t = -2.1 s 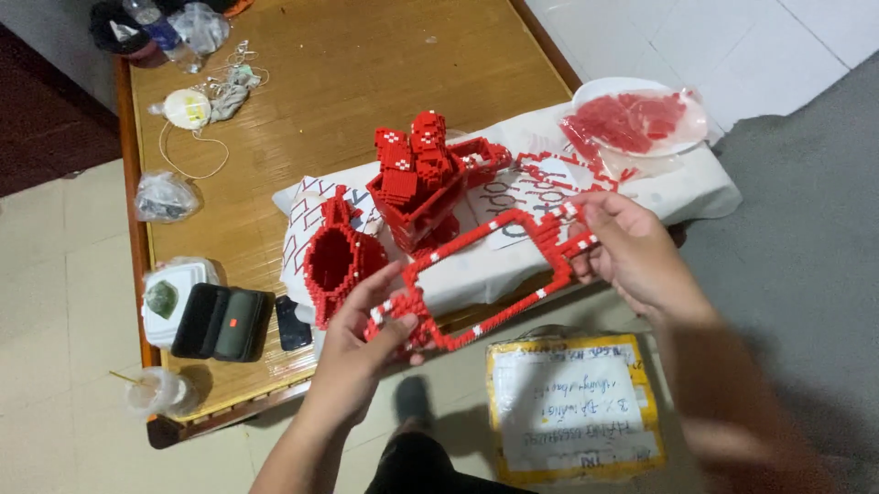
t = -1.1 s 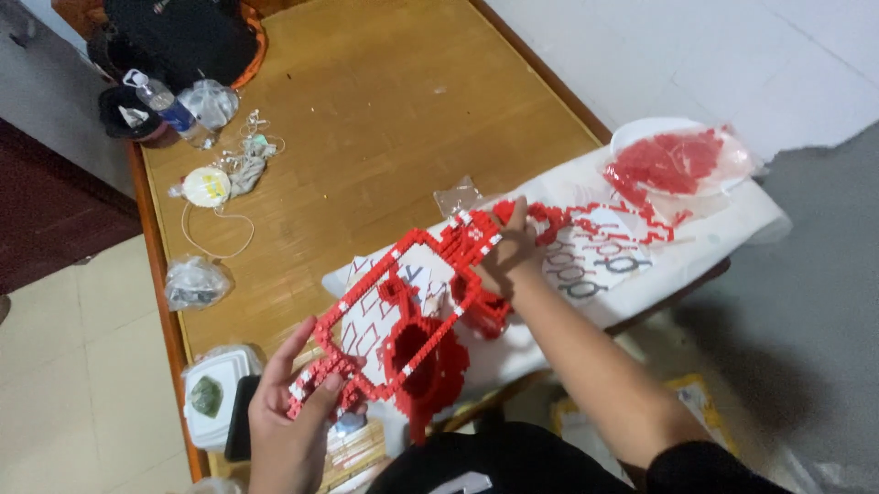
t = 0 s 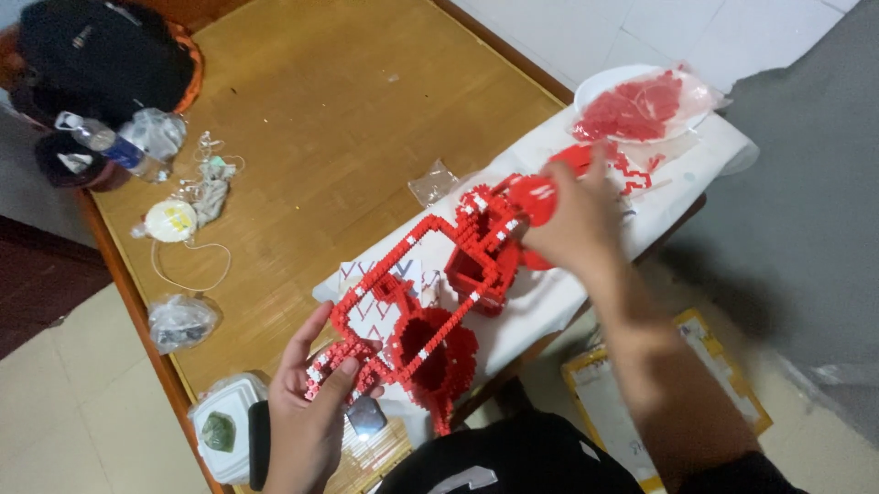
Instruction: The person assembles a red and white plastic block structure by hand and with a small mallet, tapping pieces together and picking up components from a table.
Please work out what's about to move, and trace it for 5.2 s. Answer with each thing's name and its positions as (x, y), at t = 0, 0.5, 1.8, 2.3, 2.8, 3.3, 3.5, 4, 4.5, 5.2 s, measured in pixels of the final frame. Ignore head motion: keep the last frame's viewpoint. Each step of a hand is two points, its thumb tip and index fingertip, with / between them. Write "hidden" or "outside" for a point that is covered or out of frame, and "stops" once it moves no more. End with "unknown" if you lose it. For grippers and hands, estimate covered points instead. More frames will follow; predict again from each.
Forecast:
red and white rectangular block frame: (415, 295) (471, 253) (507, 238) (493, 240) (494, 241) (494, 240) (496, 236) (500, 236) (496, 241) (503, 236)
red block pieces with white flower dots: (547, 189) (592, 213) (578, 224) stops
left hand: (359, 362)/(330, 308) (426, 310)/(391, 274) (476, 303)/(443, 272) (452, 254)/(447, 244) (455, 254)/(449, 246) (474, 249)/(452, 235) (526, 263)/(458, 209) (524, 266)/(465, 220) (529, 274)/(463, 227) (528, 270)/(468, 220)
right hand: (535, 237)/(544, 181) (566, 228)/(589, 196) (549, 223)/(544, 210) (530, 223)/(533, 208) (531, 225)/(533, 211) (528, 227)/(532, 213) (535, 231)/(533, 211) (648, 196)/(650, 194) (665, 195)/(664, 195) (648, 199)/(651, 192)

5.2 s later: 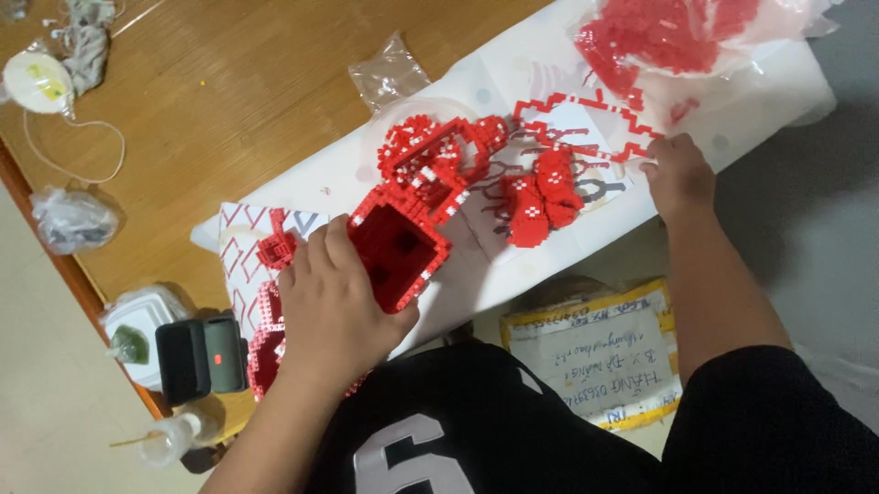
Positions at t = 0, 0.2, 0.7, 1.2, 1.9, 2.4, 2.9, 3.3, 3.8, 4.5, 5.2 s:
red and white rectangular block frame: (391, 250) (392, 252) (394, 249) (393, 246) (388, 258) (386, 253) (389, 251) (383, 254) (384, 255) (362, 277) (367, 276)
small white mallet: hidden (640, 162) (645, 160) (731, 147) (501, 244) (473, 271) (476, 265) (501, 249) (483, 210) (450, 311) (440, 345)
left hand: (419, 302)/(340, 222) (423, 300)/(341, 223) (428, 295)/(342, 220) (427, 296)/(338, 222) (409, 314)/(330, 233) (408, 306)/(330, 236) (408, 306)/(331, 236) (409, 306)/(329, 235) (408, 307)/(329, 235) (371, 355)/(314, 244) (371, 343)/(316, 249)
right hand: (647, 166)/(654, 155) (645, 167)/(649, 154) (657, 161)/(669, 160) (715, 171)/(718, 171) (533, 298)/(516, 302) (510, 327)/(513, 323) (509, 317)/(512, 314) (520, 315)/(509, 306) (507, 278)/(496, 265) (470, 378)/(465, 374) (424, 414)/(432, 397)

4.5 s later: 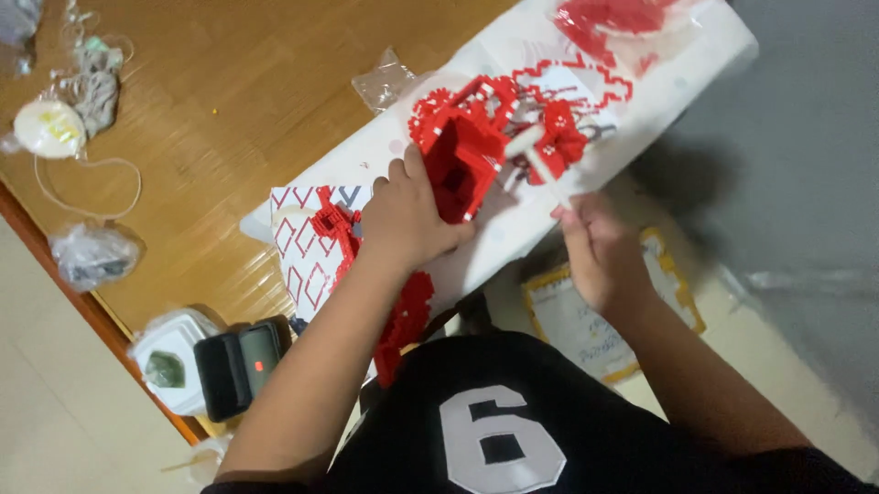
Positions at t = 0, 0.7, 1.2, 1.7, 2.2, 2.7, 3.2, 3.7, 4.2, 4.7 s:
red and white rectangular block frame: (456, 165) (457, 168) (457, 169) (454, 173) (454, 177) (456, 183) (454, 177) (449, 177) stops
small white mallet: (540, 165) (547, 174) (541, 194) (519, 205) (506, 220) (494, 235) (505, 228) (492, 230) (480, 249) (512, 216)
left hand: (473, 229)/(409, 150) (467, 227)/(409, 157) (464, 227)/(409, 161) (467, 230)/(410, 162) (458, 236)/(407, 156) (465, 255)/(410, 163) (452, 238)/(416, 166) (443, 234)/(412, 164) (443, 234)/(411, 165) (447, 228)/(414, 169)
right hand: (567, 212)/(556, 222) (541, 237)/(538, 237) (534, 253)/(534, 253) (533, 264)/(528, 268) (527, 270)/(524, 266) (510, 274)/(510, 277) (521, 282)/(510, 283) (515, 286)/(513, 288) (510, 285)/(508, 282) (517, 258)/(520, 264)

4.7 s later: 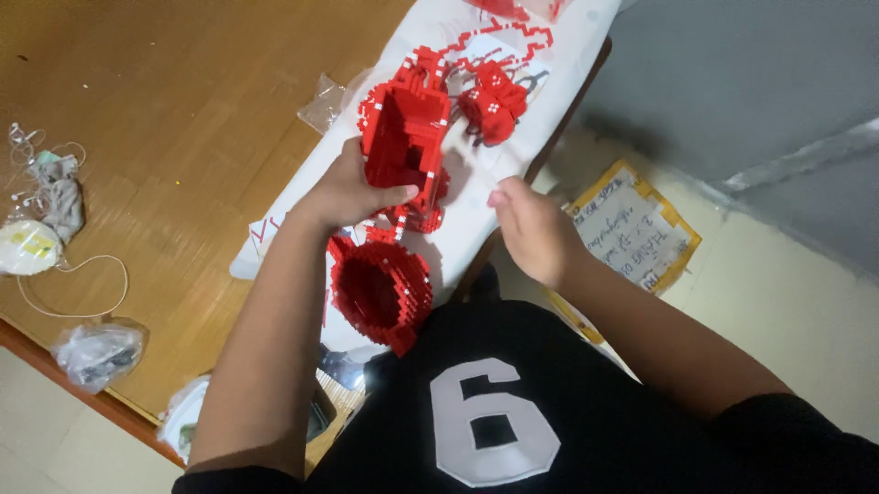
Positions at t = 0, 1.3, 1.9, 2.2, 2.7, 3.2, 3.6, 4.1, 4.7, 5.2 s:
small white mallet: (477, 162) (391, 115) (435, 29) (425, 32) (430, 85) (430, 78) (435, 72) (434, 214) (467, 215) (498, 218)
left hand: (420, 188)/(376, 151) (372, 162)/(366, 159) (371, 160)/(368, 159) (371, 161)/(367, 158) (371, 161)/(366, 158) (370, 159)/(365, 158) (344, 163)/(353, 166) (368, 224)/(384, 227) stops
right hand: (493, 198)/(499, 205) (424, 132)/(433, 139) (434, 90)/(451, 100) (453, 72)/(455, 84) (462, 105)/(471, 121) (458, 102)/(471, 117) (465, 107)/(469, 129) (472, 239)/(475, 242) (483, 251)/(484, 252) (490, 250)/(488, 253)

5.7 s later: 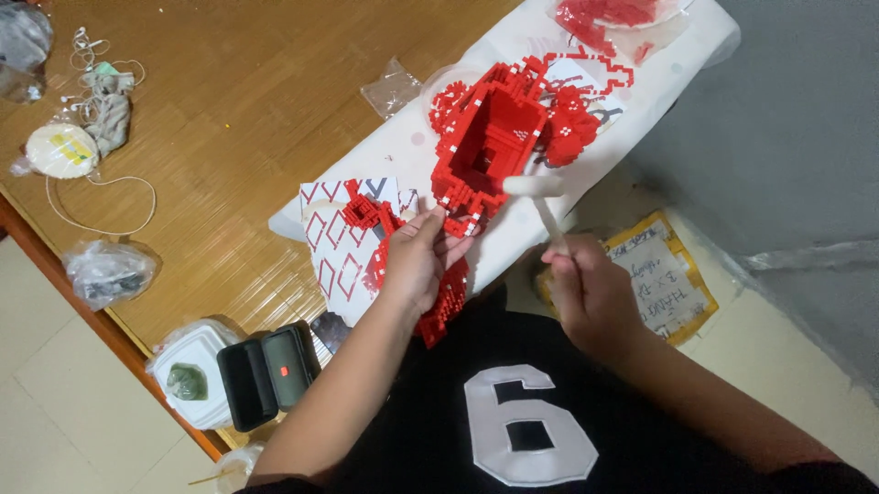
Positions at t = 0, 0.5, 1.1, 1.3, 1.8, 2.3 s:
small white mallet: (545, 214) (519, 191) (478, 207) (482, 193) (531, 221) (538, 234)
right hand: (557, 256)/(543, 265) (524, 240)/(519, 237) (509, 243)/(513, 236) (517, 236)/(516, 237) (525, 260)/(520, 268) (530, 270)/(531, 270)

